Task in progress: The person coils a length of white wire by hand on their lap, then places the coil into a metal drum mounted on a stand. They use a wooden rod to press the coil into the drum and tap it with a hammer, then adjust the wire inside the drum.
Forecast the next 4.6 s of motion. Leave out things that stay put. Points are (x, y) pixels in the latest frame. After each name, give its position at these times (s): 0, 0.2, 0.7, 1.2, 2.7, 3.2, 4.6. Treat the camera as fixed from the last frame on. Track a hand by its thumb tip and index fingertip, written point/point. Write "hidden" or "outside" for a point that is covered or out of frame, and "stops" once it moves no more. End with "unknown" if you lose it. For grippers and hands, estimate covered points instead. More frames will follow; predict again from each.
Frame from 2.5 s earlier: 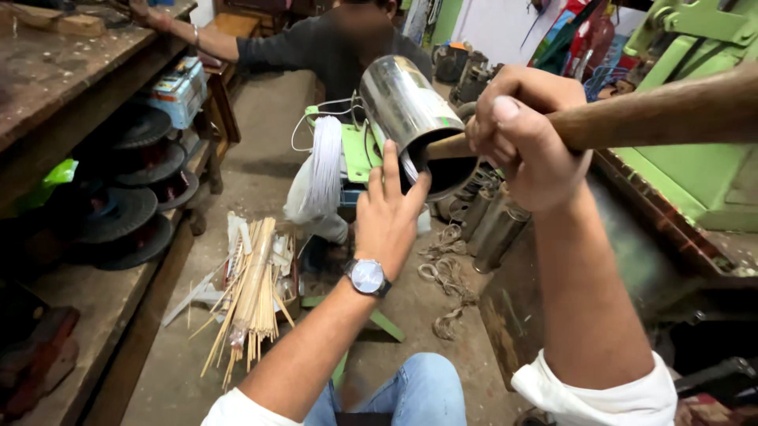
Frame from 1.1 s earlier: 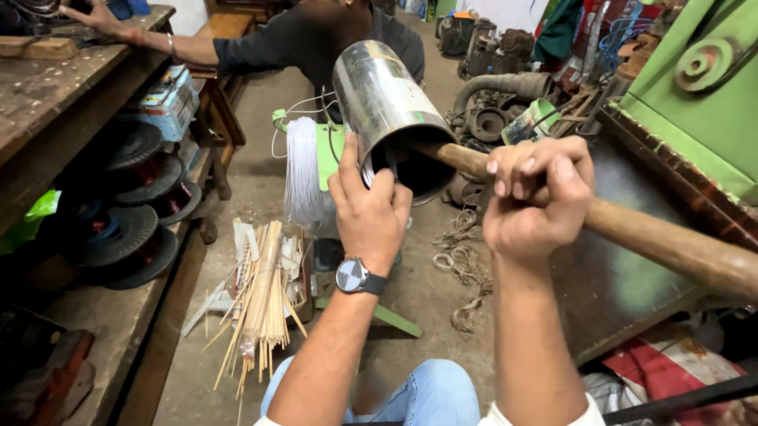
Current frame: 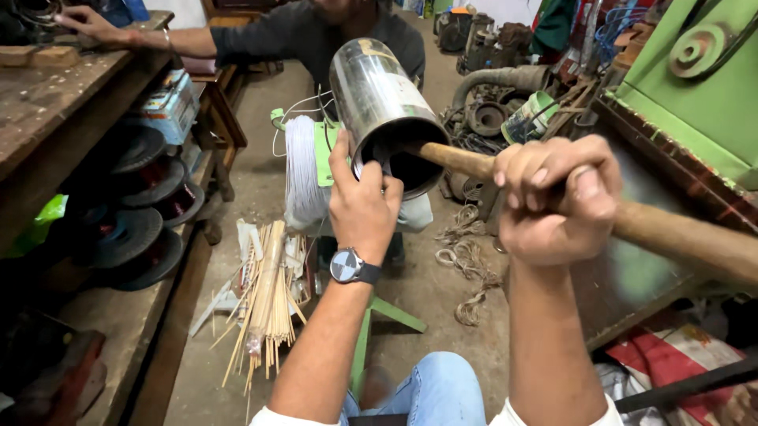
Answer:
wooden rod: (610, 217) (600, 181) (602, 172) (607, 254) (580, 261) (546, 139) (535, 134)
left hand: (386, 176)/(376, 175) (387, 173)/(376, 173) (394, 183)/(378, 180) (383, 170)/(372, 170) (385, 195)/(382, 190) (399, 182)/(384, 184) (379, 195)/(384, 189)
right hand: (586, 171)/(549, 187) (579, 128)/(550, 153) (546, 132)/(540, 157) (615, 233)/(579, 221) (574, 233)/(554, 227) (486, 92)/(474, 120) (518, 103)/(502, 131)

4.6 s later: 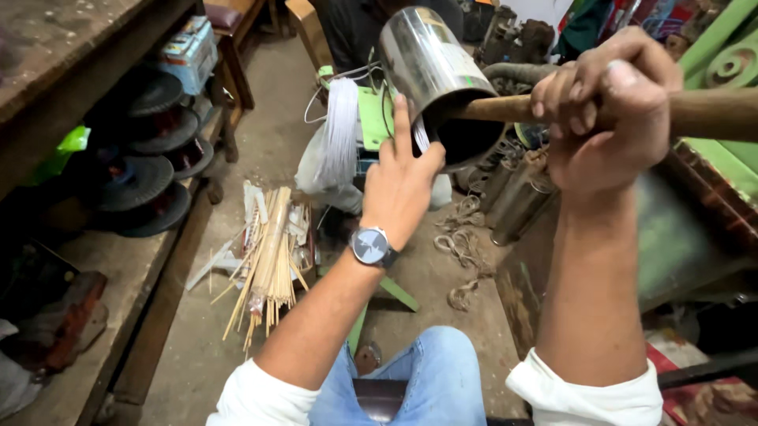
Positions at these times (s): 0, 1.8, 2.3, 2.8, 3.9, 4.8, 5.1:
wooden rod: (628, 112) hidden (599, 214) (606, 130) (581, 122) (591, 253) outside
shiny metal drum: (439, 88) (452, 86) (442, 85) (434, 93) (420, 90) (425, 126) (425, 126)
white wire winding: (420, 136) (451, 160) stops
left hand: (425, 165)/(431, 159) (414, 113)/(410, 94) (400, 133)/(410, 92) (398, 134)/(408, 93) (397, 134)/(406, 93) (421, 175)/(422, 124) (358, 356)/(357, 329)

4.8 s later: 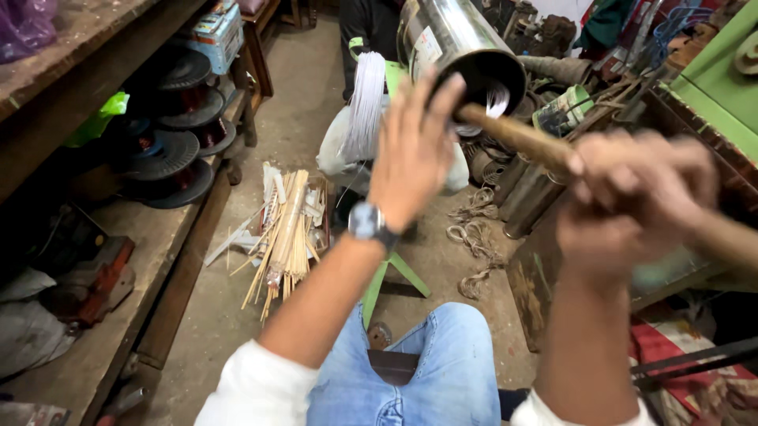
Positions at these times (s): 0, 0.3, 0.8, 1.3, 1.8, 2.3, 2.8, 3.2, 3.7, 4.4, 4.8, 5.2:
wooden rod: (622, 189) (529, 358) (197, 351) hidden hidden hidden hidden hidden hidden hidden hidden hidden
shiny metal drum: (459, 50) (459, 50) (459, 50) (459, 50) (459, 50) (504, 53) (501, 54) (471, 55) (453, 48) (489, 56) (494, 57) (480, 56)
white wire winding: (491, 106) (491, 106) (491, 106) (491, 106) (483, 129) (487, 126) (510, 109) (439, 110) hidden hidden hidden hidden
left hand: (452, 132)/(459, 77) (384, 304)/(387, 272) (165, 421)/outside (339, 229)/(337, 203) (468, 129)/(464, 127) (475, 134)/(465, 125) (525, 131)/(501, 107) (442, 130)/(424, 101) (363, 78)/(338, 29) (533, 72)/(556, 39) (498, 59)/(520, 52) (469, 64)/(490, 43)
right hand: (657, 191)/(634, 187) (547, 378)/(555, 330) (482, 318)/(484, 299) (511, 182)/(518, 143) (485, 139)/(496, 121) (493, 139)/(492, 113) (552, 290)/(552, 284) (513, 297)/(515, 291) (494, 294)/(496, 288) (492, 295)/(494, 288) (496, 286)/(499, 277) (482, 189)/(492, 152)

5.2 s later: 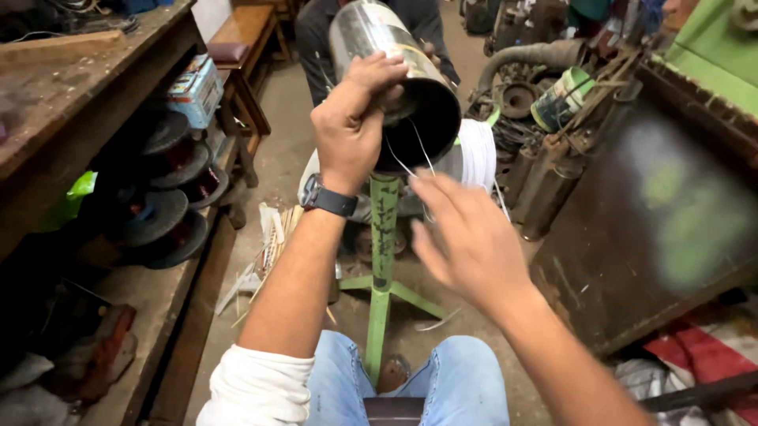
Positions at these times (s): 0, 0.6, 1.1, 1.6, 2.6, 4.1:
left hand: (385, 94)/(399, 69) (397, 95)/(400, 65) (395, 94)/(399, 65) (398, 184)/(401, 142) (408, 155)/(403, 155) (405, 158)/(398, 146)
right hand: (426, 231)/(426, 189) (397, 177)/(400, 142) (392, 175)/(403, 143) (427, 156)/(435, 126) (425, 136)/(426, 130) (424, 152)/(423, 128)

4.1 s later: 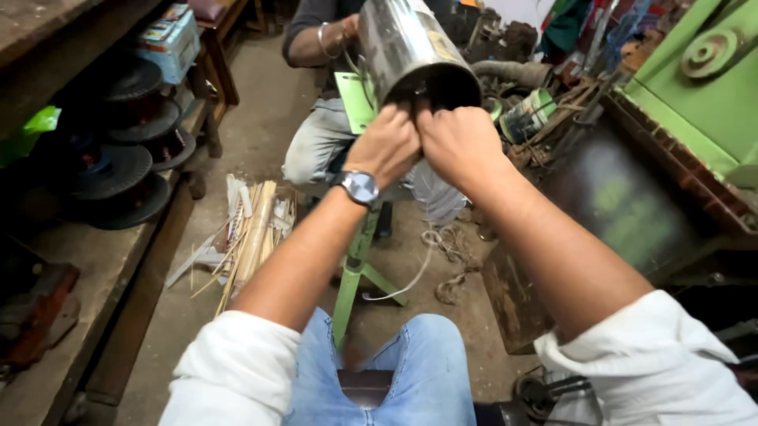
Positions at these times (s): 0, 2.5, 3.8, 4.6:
left hand: (412, 139)/(406, 128) outside (364, 293)/(353, 267) (346, 299)/(349, 279)
right hand: (433, 135)/(434, 114) (499, 305)/(506, 301) (474, 294)/(486, 280) (396, 128)/(404, 129)

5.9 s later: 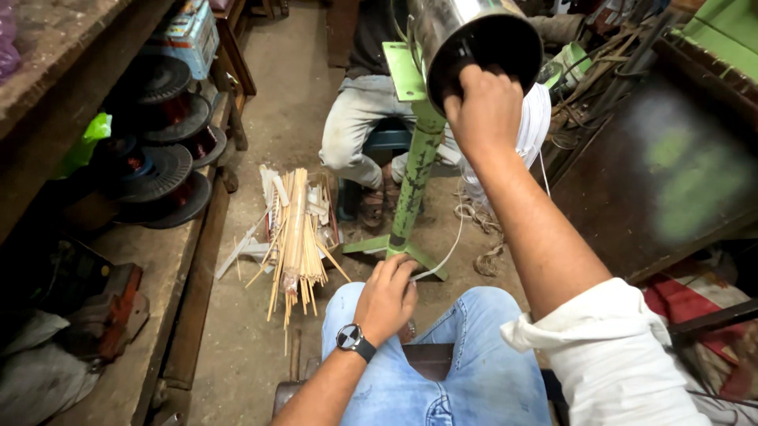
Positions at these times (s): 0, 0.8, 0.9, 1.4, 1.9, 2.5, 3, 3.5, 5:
left hand: (411, 286)/(415, 264) (408, 283)/(410, 261) (410, 287)/(412, 264) (407, 278)/(406, 256) (406, 282)/(404, 261) (106, 163)/(102, 138) outside (474, 258)/(476, 218) (476, 110)/(476, 111)
right hand: (454, 94)/(464, 90) (451, 104)/(463, 99) (451, 104)/(463, 98) (440, 91)/(454, 94) (451, 85)/(461, 87) (454, 83)/(465, 84) (499, 219)/(481, 189) (498, 277)/(494, 248) (517, 95)/(518, 97)

